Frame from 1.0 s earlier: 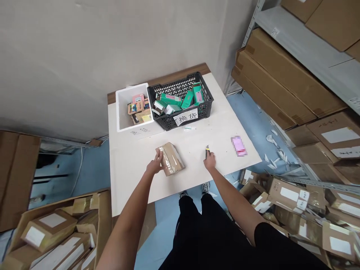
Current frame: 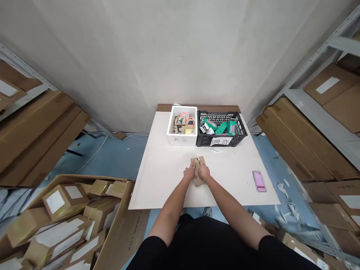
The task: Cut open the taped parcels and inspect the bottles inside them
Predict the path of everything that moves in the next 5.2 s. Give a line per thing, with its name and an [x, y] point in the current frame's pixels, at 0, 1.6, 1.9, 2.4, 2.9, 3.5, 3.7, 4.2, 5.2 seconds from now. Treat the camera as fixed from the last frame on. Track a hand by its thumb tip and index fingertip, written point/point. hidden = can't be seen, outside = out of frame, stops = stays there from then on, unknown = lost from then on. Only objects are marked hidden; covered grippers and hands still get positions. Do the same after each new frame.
small taped cardboard parcel: [199, 170] [195, 174] [194, 173] [195, 173] [196, 174] [195, 173] [194, 173] [188, 177] [189, 177]
black and yellow utility knife: hidden [215, 174] [215, 181] [213, 184] [212, 185] [209, 169] [205, 184] [209, 180] [206, 185]
left hand: [198, 179]/[196, 161] [198, 179]/[195, 171] [197, 181]/[197, 171] unknown

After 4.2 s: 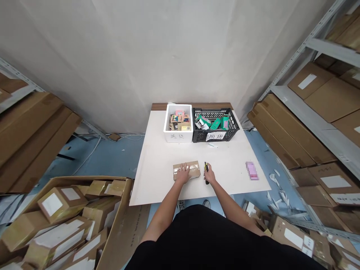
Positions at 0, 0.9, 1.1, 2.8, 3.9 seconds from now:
black and yellow utility knife: [206, 172] [204, 176] [206, 179] [199, 173] [186, 157]
right hand: [206, 170]/[207, 164] [202, 180]/[200, 172] [203, 180]/[202, 172] [195, 168]/[196, 168] [187, 160]/[185, 153]

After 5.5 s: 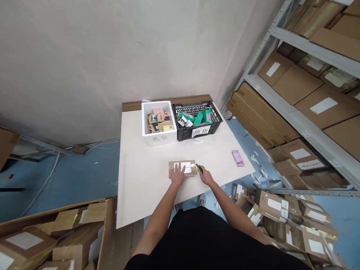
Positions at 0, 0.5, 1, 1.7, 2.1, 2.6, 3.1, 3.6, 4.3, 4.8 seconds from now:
black and yellow utility knife: [201, 171] [201, 173] [202, 176] [189, 159] [194, 170] [198, 163] [196, 171] [198, 178] [196, 176] [209, 175]
left hand: [187, 175]/[185, 166] [187, 175]/[185, 166] [188, 176]/[185, 166] [174, 178]/[173, 177] [177, 184]/[178, 169] [185, 180]/[183, 169] [186, 177]/[183, 169] [187, 176]/[183, 169] [185, 177]/[182, 169] [182, 172]/[179, 166]

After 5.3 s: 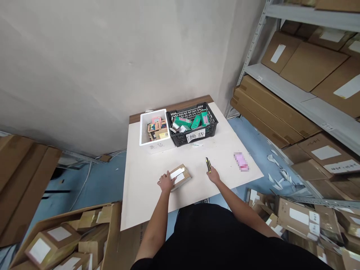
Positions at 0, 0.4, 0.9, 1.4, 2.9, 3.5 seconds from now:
small taped cardboard parcel: [176, 178] [185, 174] [184, 172] [185, 173] [186, 172] [184, 167]
left hand: [174, 176]/[168, 171] [180, 175]/[177, 179] unknown
right hand: [206, 173]/[208, 166] [189, 181]/[187, 175] [184, 180]/[186, 171] [192, 174]/[191, 163] [188, 169]/[182, 165] [183, 163]/[179, 156]

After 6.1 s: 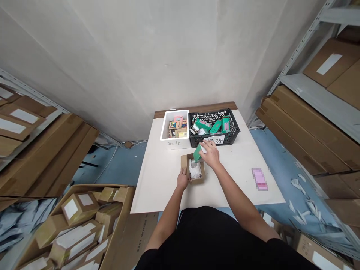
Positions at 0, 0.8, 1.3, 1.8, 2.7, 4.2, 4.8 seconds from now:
green and white product carton: [199, 152] [198, 168] [198, 173] [197, 170] stops
right hand: [201, 152]/[199, 144] [198, 176]/[201, 160] [201, 178]/[201, 166] [198, 174]/[198, 166] [199, 177]/[197, 168] [201, 174]/[200, 165] [198, 171]/[201, 163]

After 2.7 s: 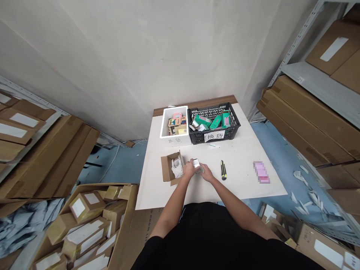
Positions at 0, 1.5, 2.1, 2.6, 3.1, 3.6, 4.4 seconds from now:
pale blue bottle with silver cap: hidden hidden hidden hidden [195, 167] [196, 159] [197, 149]
left hand: [198, 167]/[193, 161] [200, 170]/[200, 165] [196, 163]/[195, 156] [199, 172]/[198, 157] [197, 172]/[196, 162] [199, 170]/[188, 152] [198, 145]/[183, 130]
right hand: [201, 172]/[198, 164] [203, 170]/[201, 161] [199, 167]/[202, 159] [201, 165]/[200, 164] [196, 169]/[197, 162] [194, 151]/[196, 141] [193, 161]/[203, 139]

